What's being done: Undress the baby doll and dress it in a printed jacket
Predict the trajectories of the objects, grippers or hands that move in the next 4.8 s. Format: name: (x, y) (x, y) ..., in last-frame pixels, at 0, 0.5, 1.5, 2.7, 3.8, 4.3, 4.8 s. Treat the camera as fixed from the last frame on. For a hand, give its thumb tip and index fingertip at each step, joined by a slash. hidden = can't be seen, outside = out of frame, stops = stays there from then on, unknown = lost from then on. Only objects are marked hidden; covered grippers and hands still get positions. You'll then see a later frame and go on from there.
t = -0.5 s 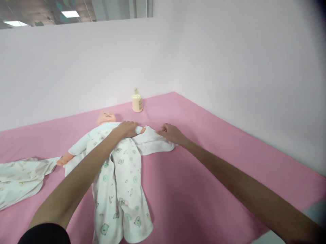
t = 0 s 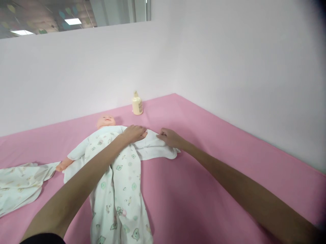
baby doll: (108, 142) (108, 143) (107, 143) (108, 151) stops
green-print baby jacket: (155, 146) (157, 148) (147, 139) stops
left hand: (144, 133)/(142, 135) (145, 136)/(142, 133) (147, 129)/(141, 125) (89, 148)/(87, 151) (92, 146)/(99, 148) (93, 145)/(99, 147) (93, 144)/(100, 147)
right hand: (158, 135)/(162, 138) (163, 136)/(167, 140) (150, 124)/(148, 125) (129, 137)/(129, 142) (119, 135)/(118, 140) unknown

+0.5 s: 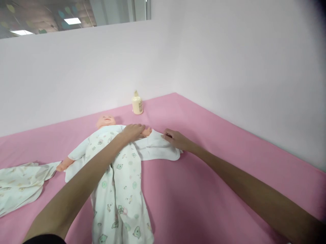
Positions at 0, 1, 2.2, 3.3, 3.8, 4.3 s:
baby doll: (108, 142) (108, 143) (109, 151) stops
green-print baby jacket: (157, 147) (148, 139) stops
left hand: (145, 136)/(142, 132) (147, 129)/(142, 125) (89, 148)/(87, 151) (92, 146)/(100, 148) (94, 145)/(99, 147) (94, 144)/(100, 147)
right hand: (163, 136)/(167, 140) (150, 124)/(148, 125) (130, 137)/(130, 141) (119, 135)/(118, 139) unknown

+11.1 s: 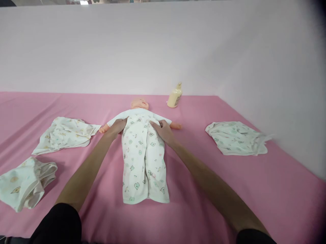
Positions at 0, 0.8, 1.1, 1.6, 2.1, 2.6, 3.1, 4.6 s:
green-print baby pants: (144, 157) (145, 160) (144, 162) (145, 165) (146, 168) (147, 169) (148, 173) (151, 193)
right hand: (151, 122)/(157, 125) (151, 123)/(158, 129) (153, 130)/(155, 135) (156, 139)/(161, 144) (157, 138)/(166, 145) (160, 166)/(160, 147) (157, 163)/(158, 152) (164, 190)/(164, 185)

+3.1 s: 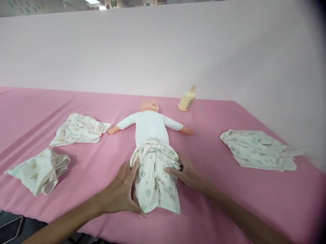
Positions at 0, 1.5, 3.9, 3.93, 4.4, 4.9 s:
green-print baby pants: (156, 175) (158, 196) outside (184, 236) outside (252, 190)
left hand: (144, 217)/(136, 156) (139, 211)/(136, 173) (155, 180)/(140, 187) (164, 178)/(150, 184) unknown
right hand: (166, 166)/(167, 155) (172, 195)/(172, 189) unknown

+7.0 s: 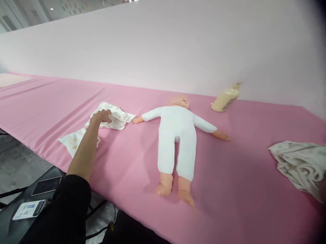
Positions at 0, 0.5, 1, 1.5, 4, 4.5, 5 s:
yellow-print baby jacket: (113, 116) (114, 117) (155, 111) (175, 159) (206, 155) (207, 156) hidden
left hand: (112, 122)/(111, 113) (109, 107)/(108, 105) (138, 84)/(140, 78) (197, 126)/(194, 122) (180, 104)/(168, 112) (220, 104)/(205, 114) (234, 115)/(215, 100)

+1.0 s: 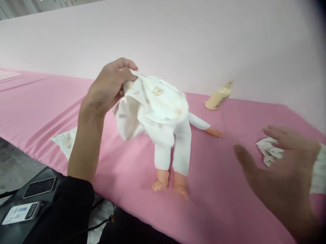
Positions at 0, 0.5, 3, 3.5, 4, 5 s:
yellow-print baby jacket: (152, 107) (173, 152) (203, 148) (203, 150) hidden (208, 166)
left hand: (134, 81)/(136, 74) (192, 122)/(189, 119) (176, 101)/(165, 110) (215, 99)/(200, 110) (228, 109)/(211, 96) (131, 117)/(139, 116)
right hand: (218, 147)/(259, 120) (199, 142)/(192, 135) (188, 160)/(188, 162) (142, 167)/(142, 174) (241, 69)/(269, 82) unknown

